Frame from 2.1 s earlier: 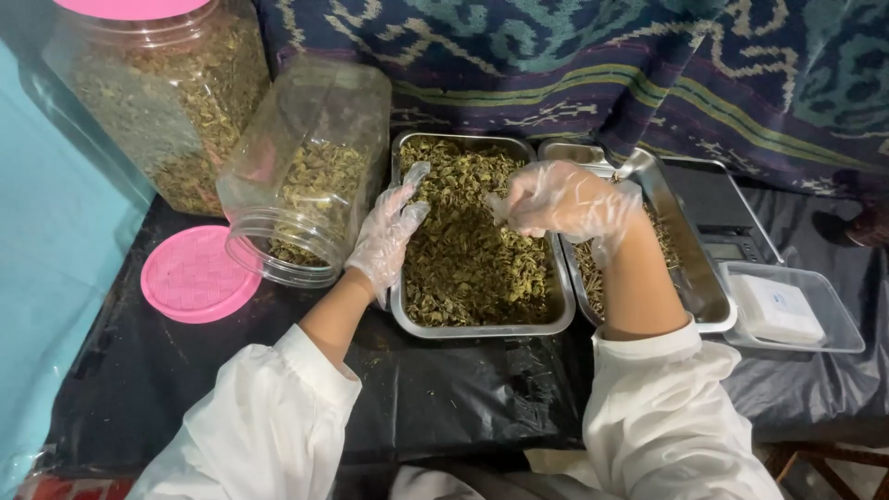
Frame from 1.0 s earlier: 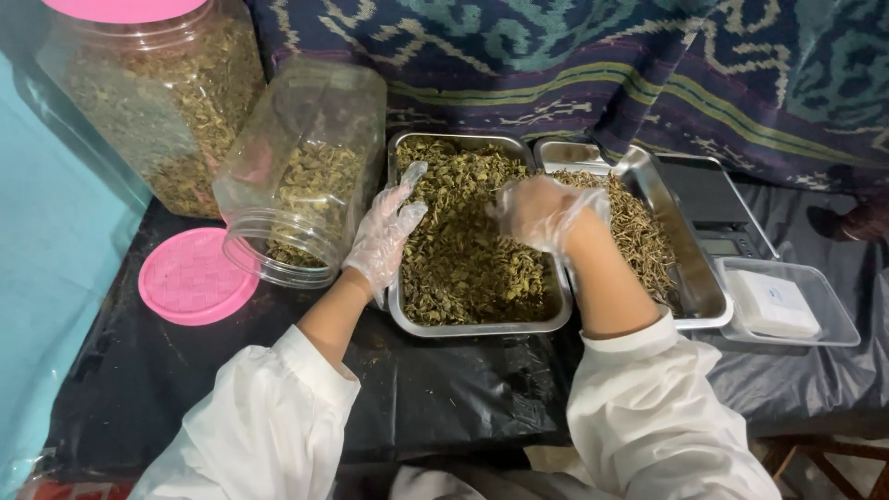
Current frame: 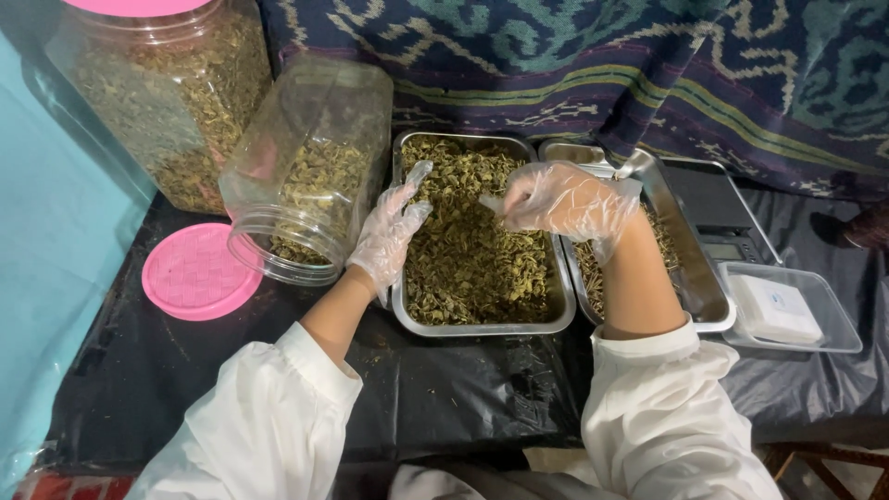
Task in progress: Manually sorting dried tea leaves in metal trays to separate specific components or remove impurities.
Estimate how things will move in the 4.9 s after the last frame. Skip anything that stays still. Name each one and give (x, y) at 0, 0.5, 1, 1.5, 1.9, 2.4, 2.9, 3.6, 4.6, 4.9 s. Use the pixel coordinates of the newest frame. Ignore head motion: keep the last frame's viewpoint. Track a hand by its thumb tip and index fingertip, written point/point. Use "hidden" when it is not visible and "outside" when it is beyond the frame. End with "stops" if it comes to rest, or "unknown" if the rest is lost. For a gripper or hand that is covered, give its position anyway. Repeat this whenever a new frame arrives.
right hand: (493, 217)/(500, 208) (513, 199)/(500, 198) (519, 191)/(505, 182) (623, 205)/(624, 193) (526, 194)/(510, 202) (478, 239)/(475, 236) (475, 195)/(456, 196) (467, 223)/(463, 228) (485, 219)/(483, 214) (500, 221)/(482, 208)

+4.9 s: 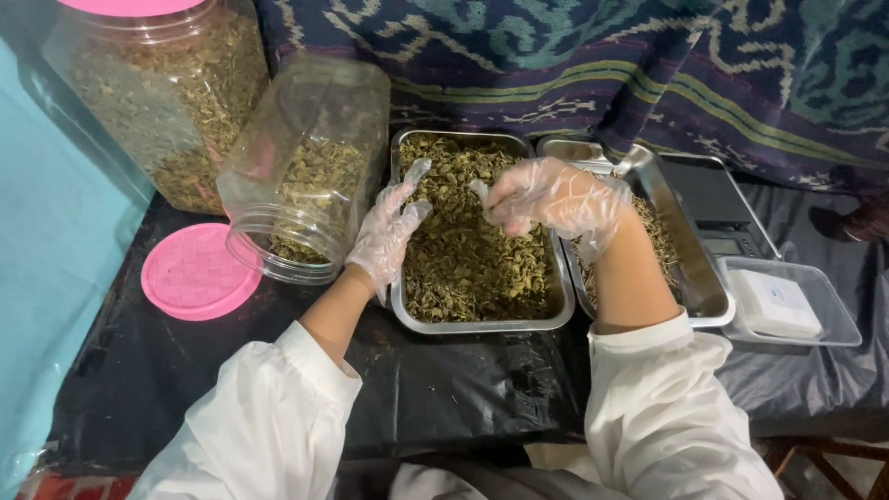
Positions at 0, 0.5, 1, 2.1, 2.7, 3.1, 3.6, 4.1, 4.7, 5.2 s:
right hand: (499, 218)/(481, 206) (501, 204)/(484, 200) (502, 213)/(480, 198) (468, 224)/(467, 215) (564, 212)/(577, 202) (682, 171)/(649, 188) (499, 211)/(500, 214) (454, 244)/(457, 234) (481, 181)/(483, 194) (435, 245)/(449, 214)

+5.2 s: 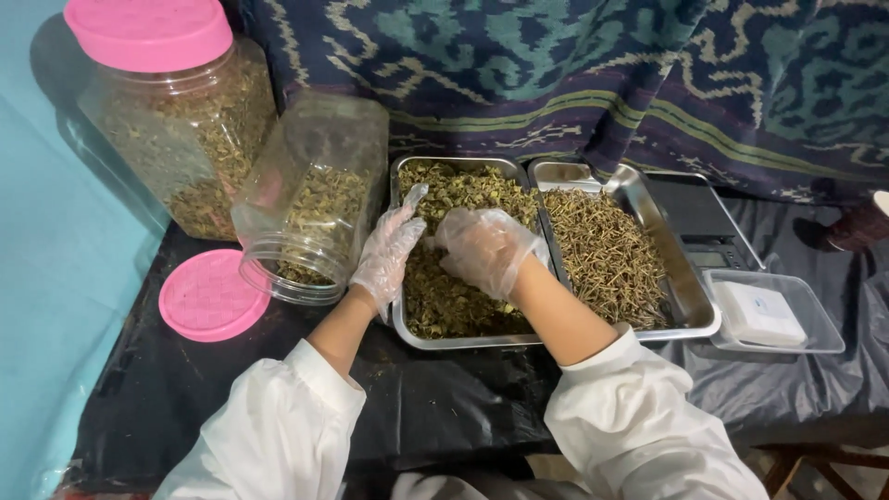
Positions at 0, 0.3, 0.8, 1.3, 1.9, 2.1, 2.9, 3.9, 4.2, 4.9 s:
left hand: (430, 225)/(421, 201) (418, 223)/(413, 203) (409, 234)/(408, 207) (401, 237)/(409, 211) (408, 230)/(421, 196) (396, 228)/(412, 198) (392, 232)/(404, 203) (400, 230)/(399, 200) (410, 250)/(419, 220) (416, 247)/(413, 214)
right hand: (435, 265)/(447, 235) (462, 242)/(448, 244) (468, 222)/(466, 217) (571, 205)/(560, 205) (487, 212)/(493, 158) (454, 218)/(470, 164) (468, 198)/(478, 172) (468, 215)/(452, 195) (487, 287)/(476, 221) (511, 241)/(502, 205)

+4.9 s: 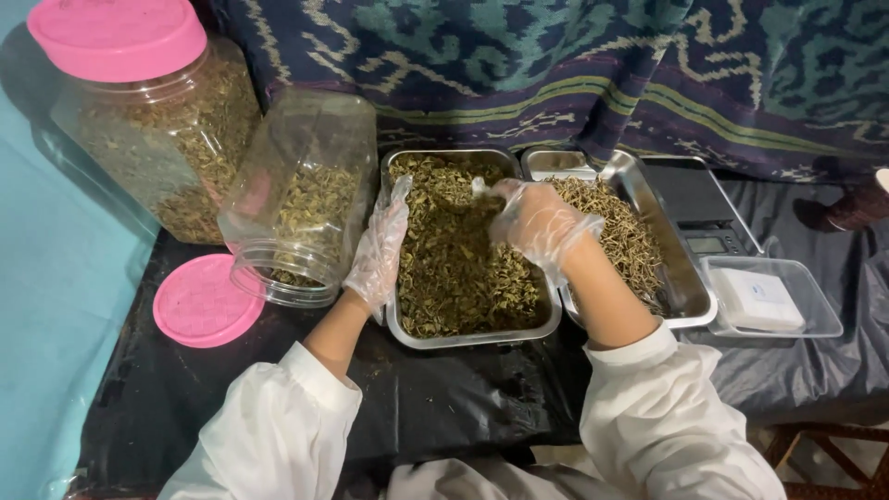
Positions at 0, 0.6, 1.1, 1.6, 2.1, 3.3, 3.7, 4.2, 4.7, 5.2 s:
handful of dried tea leaves: hidden hidden hidden (484, 187) (495, 170) (452, 212) (449, 211) (451, 209) (453, 213) (460, 220)
left hand: (410, 241)/(407, 208) (367, 194)/(404, 171) (402, 218)/(399, 182) (456, 228)/(446, 178) (439, 168)/(438, 125) (419, 169)/(466, 175) (413, 160)/(466, 167) (433, 163)/(474, 169) (424, 160)/(477, 163) (423, 157)/(483, 165)
right hand: (502, 237)/(493, 199) (447, 233)/(425, 203) (465, 217)/(435, 199) (492, 198)/(475, 178) (502, 164)/(509, 161) (478, 194)/(480, 198) (498, 204)/(498, 210) (512, 196)/(503, 195) (504, 182)/(489, 199) (493, 191)/(490, 201)

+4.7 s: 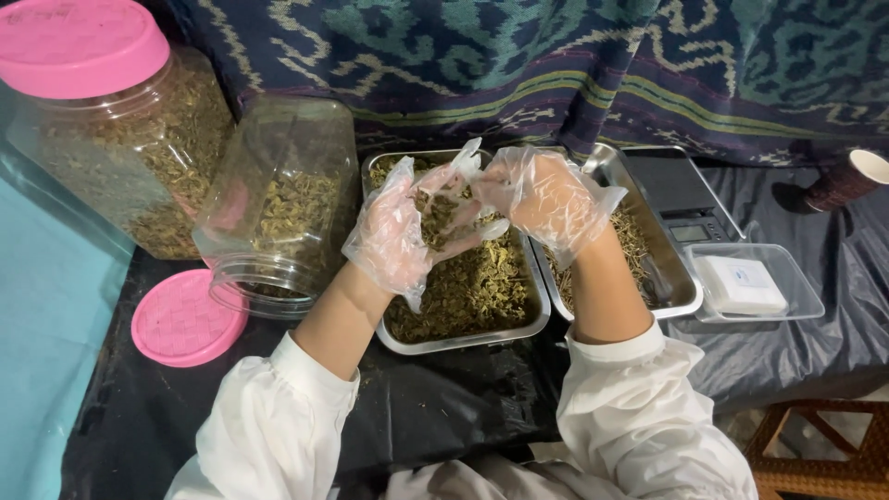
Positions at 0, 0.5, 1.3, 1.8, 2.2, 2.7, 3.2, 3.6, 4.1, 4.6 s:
handful of dried tea leaves: (436, 218) (443, 226) (406, 213) (411, 187) hidden hidden hidden hidden hidden hidden
left hand: (403, 166)/(458, 166) (401, 164)/(462, 170) (398, 163)/(415, 161) (412, 149)/(423, 132) (428, 191)/(448, 174) (422, 207)/(441, 190) (383, 261)/(401, 245) (387, 278)/(404, 261) stops
right hand: (485, 185)/(472, 202) (474, 195)/(472, 204) (462, 291)/(477, 242) (492, 219)/(483, 194) (479, 222)/(464, 199) (459, 226)/(466, 227) (518, 195)/(498, 209) (512, 237)/(501, 235) (513, 209)/(500, 221) (491, 221)/(470, 197)

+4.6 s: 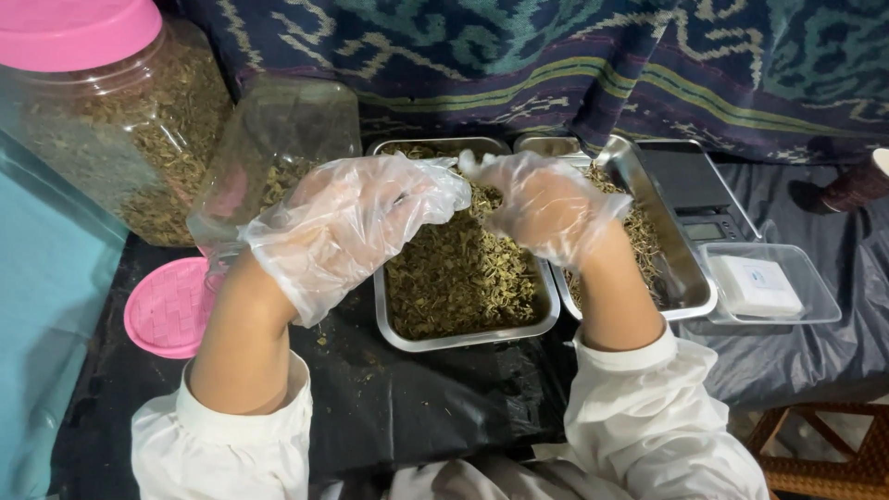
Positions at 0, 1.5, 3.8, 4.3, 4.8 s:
right hand: (495, 219)/(474, 192) (491, 192)/(486, 190) (558, 182)/(589, 191) (594, 210)/(485, 207) (452, 225)/(448, 225)

